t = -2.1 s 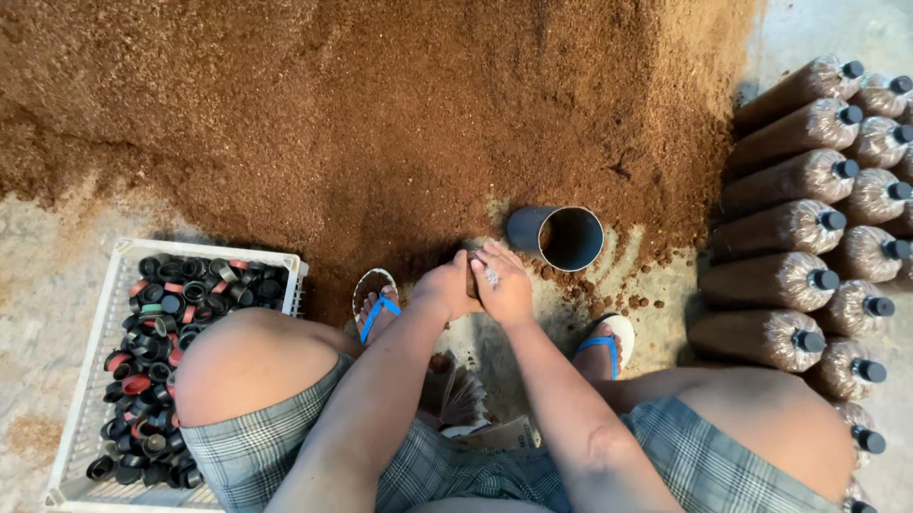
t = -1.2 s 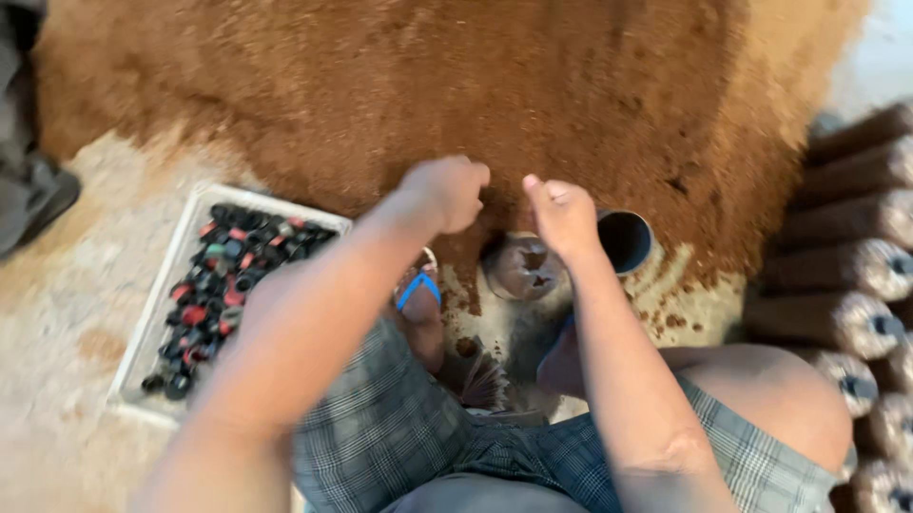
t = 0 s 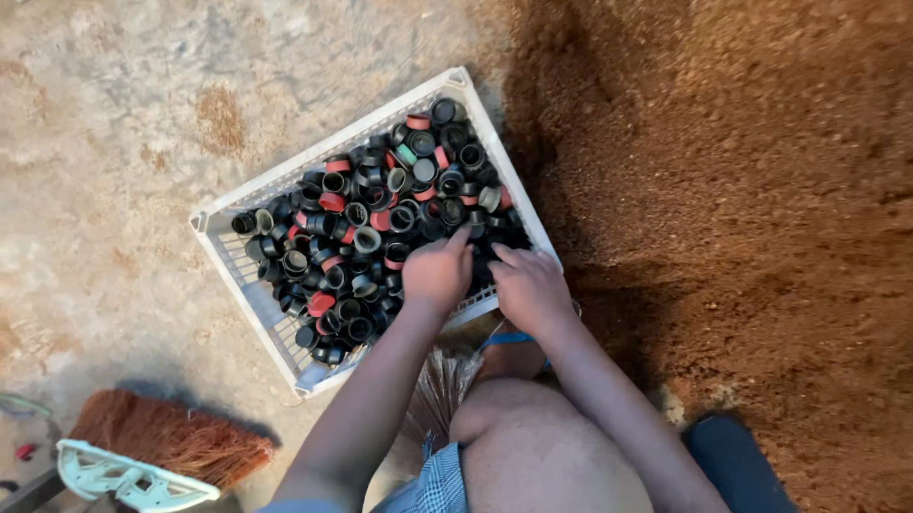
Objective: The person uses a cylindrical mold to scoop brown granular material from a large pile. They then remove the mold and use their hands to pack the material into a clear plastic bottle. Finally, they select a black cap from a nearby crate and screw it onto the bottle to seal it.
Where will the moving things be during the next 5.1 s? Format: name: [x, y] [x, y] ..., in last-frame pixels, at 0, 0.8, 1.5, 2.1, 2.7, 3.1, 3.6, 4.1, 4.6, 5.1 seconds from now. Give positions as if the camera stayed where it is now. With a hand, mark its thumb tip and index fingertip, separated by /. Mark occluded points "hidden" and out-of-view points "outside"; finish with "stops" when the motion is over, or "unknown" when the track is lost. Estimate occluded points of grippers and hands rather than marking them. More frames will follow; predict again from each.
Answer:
black plastic cap: hidden [489, 255] [463, 241] [463, 254] [451, 251] [602, 272] outside outside outside outside
grey plastic neck ring: hidden [493, 250] [517, 233] [525, 242] [526, 238] [642, 298] outside outside outside outside
left hand: [469, 248]/[466, 230] [478, 252]/[484, 235] [461, 256]/[458, 228] [466, 269]/[455, 246] [461, 260]/[454, 233] [601, 261]/[617, 262] outside outside outside outside
right hand: [493, 276]/[490, 267] [496, 251]/[492, 237] [519, 239]/[522, 219] [525, 251]/[526, 226] [516, 250]/[527, 224] [653, 305]/[665, 291] outside outside outside outside

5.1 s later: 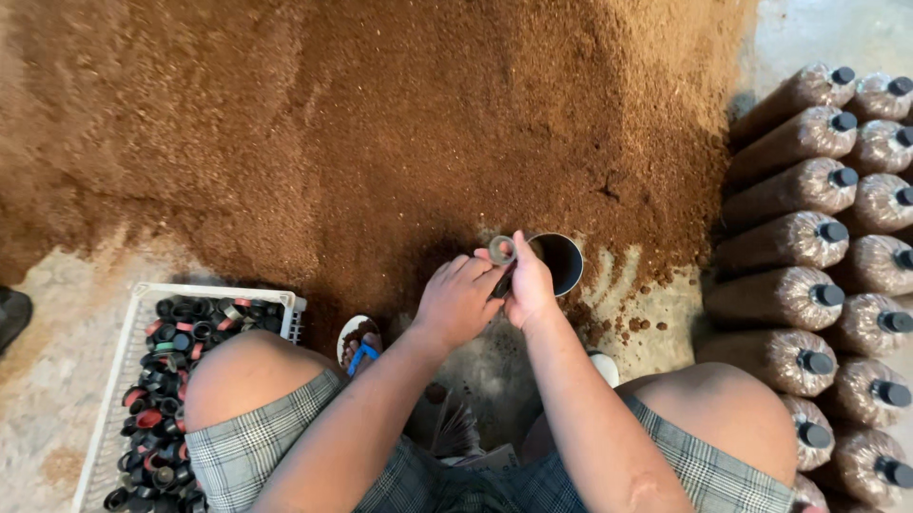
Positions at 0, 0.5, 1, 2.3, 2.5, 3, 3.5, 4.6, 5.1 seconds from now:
black plastic cap: [502, 286] [523, 302] hidden hidden hidden hidden hidden hidden [517, 338]
grey plastic neck ring: [501, 249] hidden hidden hidden [481, 310] [484, 305] [487, 301] hidden [480, 307]
left hand: [502, 306]/[501, 270] [457, 341]/[482, 270] [479, 302]/[471, 307] [474, 325]/[464, 273] [476, 325]/[471, 271] [483, 313]/[482, 278] [484, 312]/[488, 275] [483, 312]/[485, 295] [487, 314]/[489, 286]
right hand: [518, 232]/[499, 248] [512, 269]/[500, 279] [482, 335]/[492, 297] [477, 318]/[486, 314] [475, 323]/[482, 306] [483, 305]/[491, 309] [475, 313]/[473, 301] [475, 280]/[476, 296] [480, 319]/[482, 298]

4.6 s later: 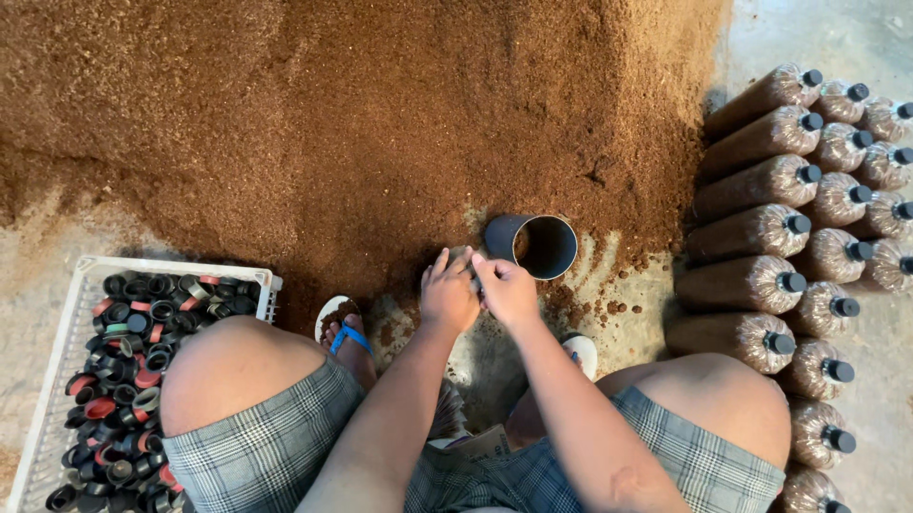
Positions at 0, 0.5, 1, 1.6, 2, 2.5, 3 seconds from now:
left hand: [474, 291]/[475, 274] [479, 293]/[480, 265] [480, 309]/[460, 247] [472, 307]/[468, 272] [469, 305]/[468, 270] [467, 304]/[460, 285] [467, 306]/[460, 285]
right hand: [473, 259]/[472, 274] [476, 298]/[476, 277] [467, 303]/[468, 280] [468, 294]/[466, 285] [465, 290]/[481, 297] [475, 289]/[484, 299] [473, 298]/[487, 296]

